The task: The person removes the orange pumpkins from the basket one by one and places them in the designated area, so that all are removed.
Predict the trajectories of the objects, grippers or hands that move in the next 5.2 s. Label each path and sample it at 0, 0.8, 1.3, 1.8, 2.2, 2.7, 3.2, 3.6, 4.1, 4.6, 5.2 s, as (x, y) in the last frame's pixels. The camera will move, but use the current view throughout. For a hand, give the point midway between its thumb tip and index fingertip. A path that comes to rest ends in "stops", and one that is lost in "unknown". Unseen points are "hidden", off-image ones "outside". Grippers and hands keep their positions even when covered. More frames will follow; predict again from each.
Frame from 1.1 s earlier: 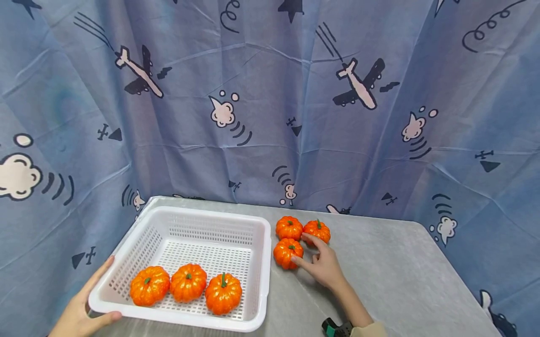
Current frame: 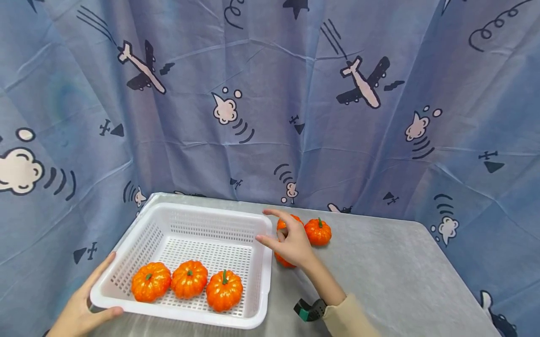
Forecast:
orange pumpkin: (224, 291) (224, 291) (224, 291) (226, 291) (226, 287) (224, 287) (221, 288) (219, 275) (229, 245) (260, 233) (305, 235)
right hand: (269, 224) (230, 238) (227, 259) (231, 274) (238, 280) (237, 280) (235, 279) (233, 268) (242, 244) (274, 232) (317, 235)

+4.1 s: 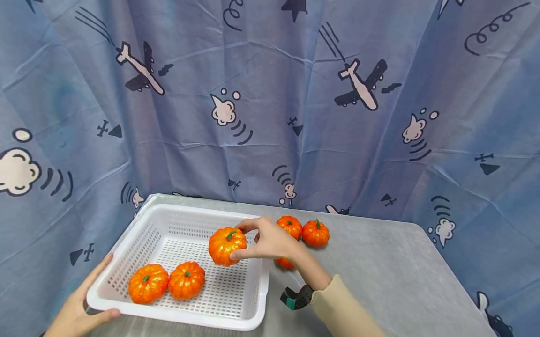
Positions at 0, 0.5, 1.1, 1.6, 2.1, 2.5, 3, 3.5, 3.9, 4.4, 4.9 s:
orange pumpkin: (227, 246) (258, 234) (303, 236) (320, 246) (319, 254) stops
right hand: (240, 245) (272, 233) (315, 236) (333, 244) (330, 253) (328, 254) (328, 253) (333, 247) (327, 239) (290, 224) (256, 217)

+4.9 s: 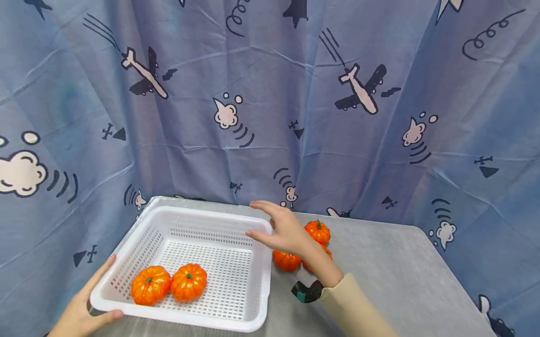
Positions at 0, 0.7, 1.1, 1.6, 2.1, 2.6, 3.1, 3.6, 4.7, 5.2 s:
orange pumpkin: (188, 283) (188, 283) (188, 283) (188, 283) (188, 283) (188, 283) (187, 283) (187, 283) (185, 272) (196, 254)
right hand: (258, 218) (233, 211) (209, 212) (193, 224) (188, 246) (193, 267) (203, 275) (202, 279) (200, 268) (209, 253)

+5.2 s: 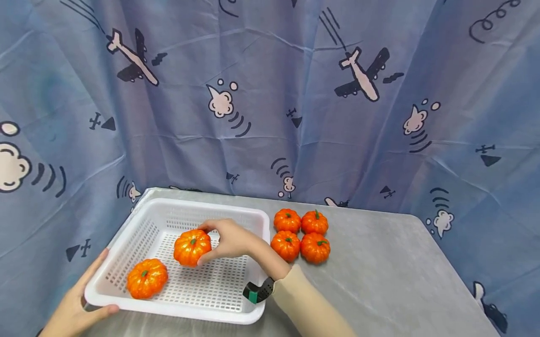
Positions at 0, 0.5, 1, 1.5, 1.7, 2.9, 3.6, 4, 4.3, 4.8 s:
orange pumpkin: (192, 248) (205, 243) (228, 238) (262, 235) (273, 237) (290, 275) stops
right hand: (206, 246) (219, 243) (241, 238) (275, 236) (286, 239) (303, 274) (303, 275) (303, 276) (305, 272) (300, 260)

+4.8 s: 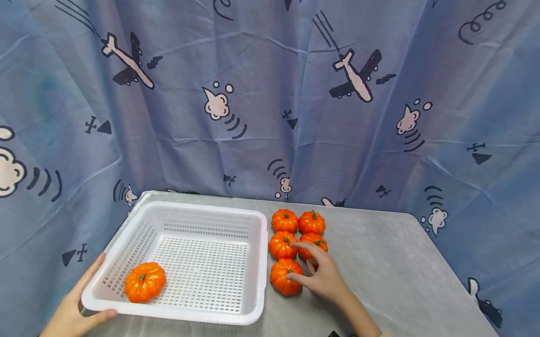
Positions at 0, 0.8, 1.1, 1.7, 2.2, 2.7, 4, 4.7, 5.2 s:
orange pumpkin: (145, 282) (145, 282) (145, 282) (145, 282) (145, 282) (145, 282) (144, 284) (144, 280) (143, 254)
right hand: (297, 259) (243, 248) (223, 243) (183, 236) (167, 237) (165, 246) (164, 278) (165, 273) (164, 251)

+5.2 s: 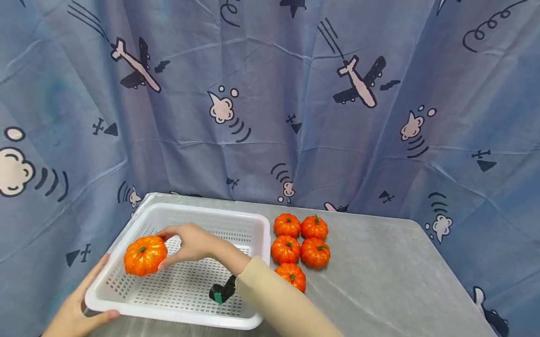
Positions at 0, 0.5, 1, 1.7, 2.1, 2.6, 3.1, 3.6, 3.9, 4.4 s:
orange pumpkin: (146, 256) (159, 243) (179, 243) (222, 245) (254, 246) (292, 249) (314, 259) (326, 271) (323, 281) (322, 284)
right hand: (167, 253) (179, 242) (198, 242) (240, 247) (272, 249) (309, 252) (331, 263) (341, 273) (338, 282) (338, 285)

